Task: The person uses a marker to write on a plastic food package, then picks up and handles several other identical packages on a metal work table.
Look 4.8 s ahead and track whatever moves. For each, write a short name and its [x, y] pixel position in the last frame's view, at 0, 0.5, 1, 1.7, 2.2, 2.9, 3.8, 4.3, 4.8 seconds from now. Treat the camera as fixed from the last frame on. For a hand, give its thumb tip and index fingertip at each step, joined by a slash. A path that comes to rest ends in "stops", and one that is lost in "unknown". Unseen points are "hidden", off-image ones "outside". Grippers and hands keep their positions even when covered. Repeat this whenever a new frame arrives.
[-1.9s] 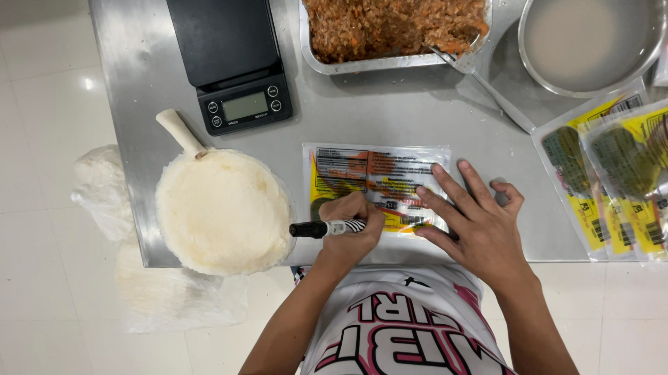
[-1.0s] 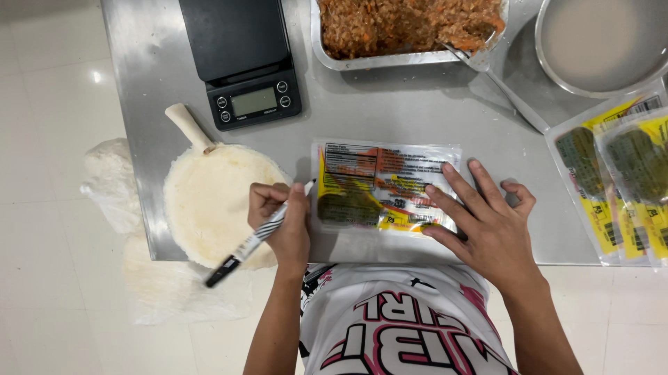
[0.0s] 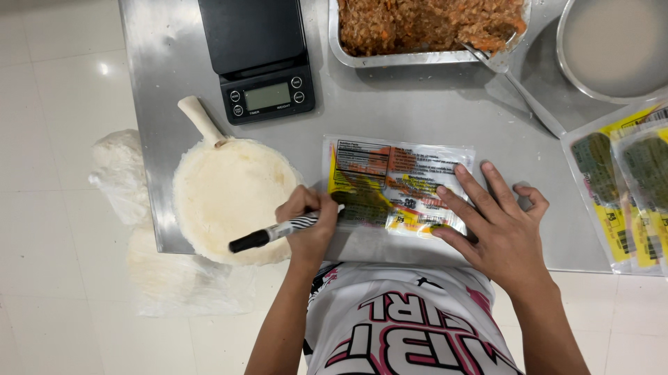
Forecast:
black and white marker: [284, 229] [290, 225] [276, 223] [235, 243] [257, 232] [349, 231] [356, 234] [301, 222] [286, 227]
yellow printed plastic package: [398, 186] [398, 186] [398, 186] [417, 200] [501, 191] [656, 175] stops
left hand: [326, 192]/[314, 217] [339, 194]/[325, 216] [329, 198]/[313, 218] [282, 203]/[273, 222] [301, 189]/[294, 199] [388, 205]/[372, 228] [392, 202]/[379, 227] [347, 184]/[336, 186] [326, 198]/[312, 219]
right hand: [434, 226]/[439, 191] [433, 227]/[439, 190] [433, 227]/[439, 190] [495, 217]/[481, 211] unknown

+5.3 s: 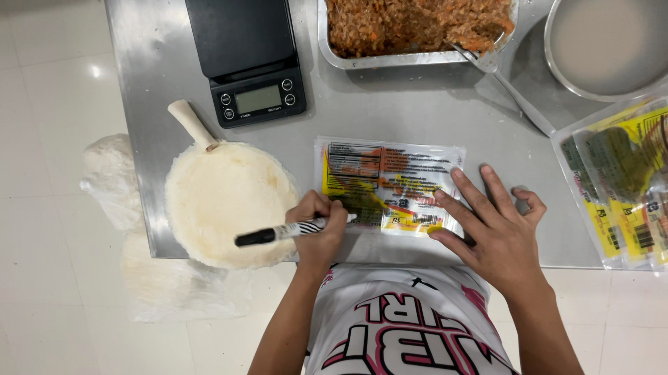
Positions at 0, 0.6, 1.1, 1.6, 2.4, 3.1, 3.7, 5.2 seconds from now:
black and white marker: [292, 230] [264, 245] [236, 248] [261, 242] [273, 257] [338, 232] [336, 227] [270, 230]
yellow printed plastic package: [390, 186] [390, 186] [402, 191] [628, 161] [615, 173] stops
yellow printed plastic package: hidden hidden hidden [500, 216] [387, 189] stops
left hand: [335, 201]/[321, 223] [306, 210]/[293, 232] [284, 210]/[270, 231] [305, 198]/[303, 202] [309, 201]/[311, 188] [383, 198]/[363, 223] [379, 204]/[355, 226] [317, 199]/[308, 221]
right hand: [431, 229]/[435, 194] [431, 229]/[436, 194] [467, 218]/[456, 202] [642, 260]/[658, 235] [393, 217]/[390, 195] [413, 229]/[413, 199] stops

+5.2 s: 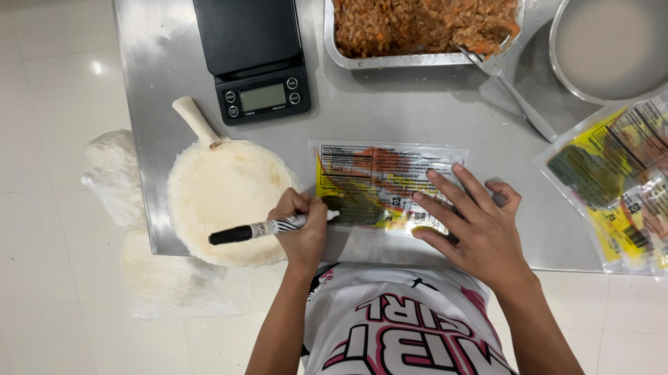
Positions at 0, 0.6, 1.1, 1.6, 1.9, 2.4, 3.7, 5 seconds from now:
black and white marker: [271, 227] [258, 235] [236, 238] [249, 229] [321, 239] [347, 227] [318, 215] [304, 226]
yellow printed plastic package: [387, 187] [387, 187] [403, 189] [627, 209] [646, 179] stops
left hand: [319, 197]/[310, 219] [302, 205]/[295, 226] [287, 204]/[274, 226] [294, 187]/[286, 208] [373, 203]/[364, 191] [385, 204]/[368, 225] [370, 188]/[363, 197] [343, 197]/[330, 218]
right hand: [416, 226]/[415, 198] [416, 226]/[415, 199] [435, 213]/[426, 206] [657, 267]/[660, 235] [611, 232]/[645, 211] [423, 231]/[430, 193] stops

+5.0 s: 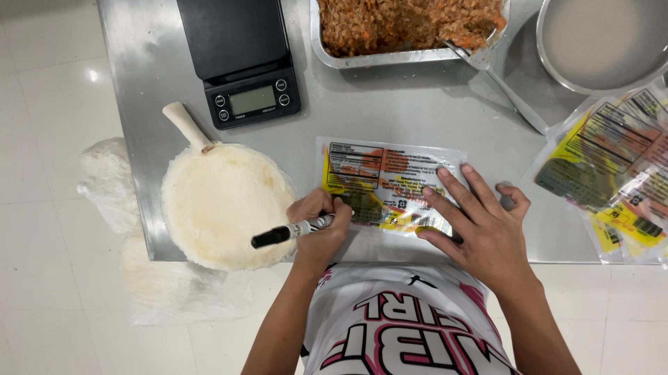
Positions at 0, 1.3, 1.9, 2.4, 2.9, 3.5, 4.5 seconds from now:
black and white marker: [299, 229] [280, 233] [342, 231] [349, 232] [353, 230] [271, 231] [282, 229]
yellow printed plastic package: [390, 187] [656, 157] [645, 166] stops
left hand: [337, 198]/[325, 221] [328, 190]/[314, 180] [379, 206]/[362, 226] [386, 205]/[369, 229] [386, 209]/[370, 226] [317, 193]/[304, 217] [331, 203]/[318, 223]
right hand: [417, 229]/[424, 190] [655, 242]/outside [427, 232]/[434, 192] stops

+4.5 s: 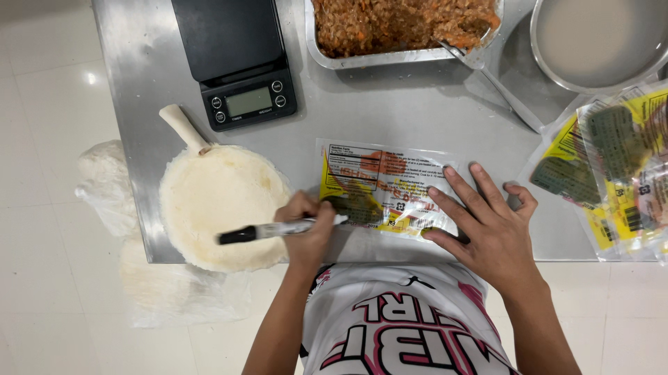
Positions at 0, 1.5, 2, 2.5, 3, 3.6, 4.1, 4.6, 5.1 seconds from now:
black and white marker: [280, 229] [198, 270] [198, 267] [197, 265] [200, 262] [203, 263] [354, 247] [333, 262] [339, 265]
bundle of printed plastic packages: outside outside outside outside outside outside outside [420, 228] [407, 238]
left hand: [329, 202]/[316, 223] [246, 226]/[237, 251] [244, 222]/[237, 246] [243, 221]/[235, 244] [246, 217]/[237, 241] [249, 216]/[241, 242] [408, 210]/[433, 190] [370, 219]/[369, 209] [366, 219]/[369, 217]
right hand: [423, 231]/[430, 191] outside outside unknown

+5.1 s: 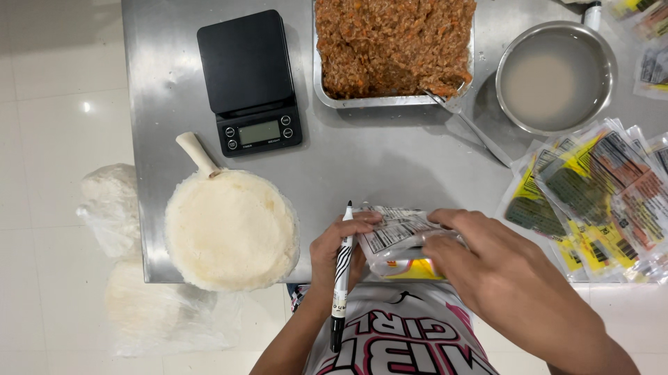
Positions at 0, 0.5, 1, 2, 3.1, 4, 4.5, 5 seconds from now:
black and white marker: [342, 276] [345, 274] [293, 263] [330, 262] [259, 253] [347, 232] [355, 233] [359, 233]
bundle of printed plastic packages: [407, 242] [406, 240] [336, 188] outside outside hidden hidden hidden
yellow printed plastic package: hidden hidden [492, 251] [446, 223] [439, 205] [392, 200] stops
left hand: [367, 235]/[370, 232] [380, 244]/[375, 226] [324, 210]/[305, 206] [360, 217]/[368, 200] [263, 196]/[283, 184] [392, 214]/[369, 230] [393, 205]/[372, 234] [387, 211]/[370, 231]
right hand: [436, 259]/[427, 239] [439, 249]/[444, 246] [543, 200]/[539, 195] outside [410, 250]/[408, 240] [413, 243]/[420, 210] stops

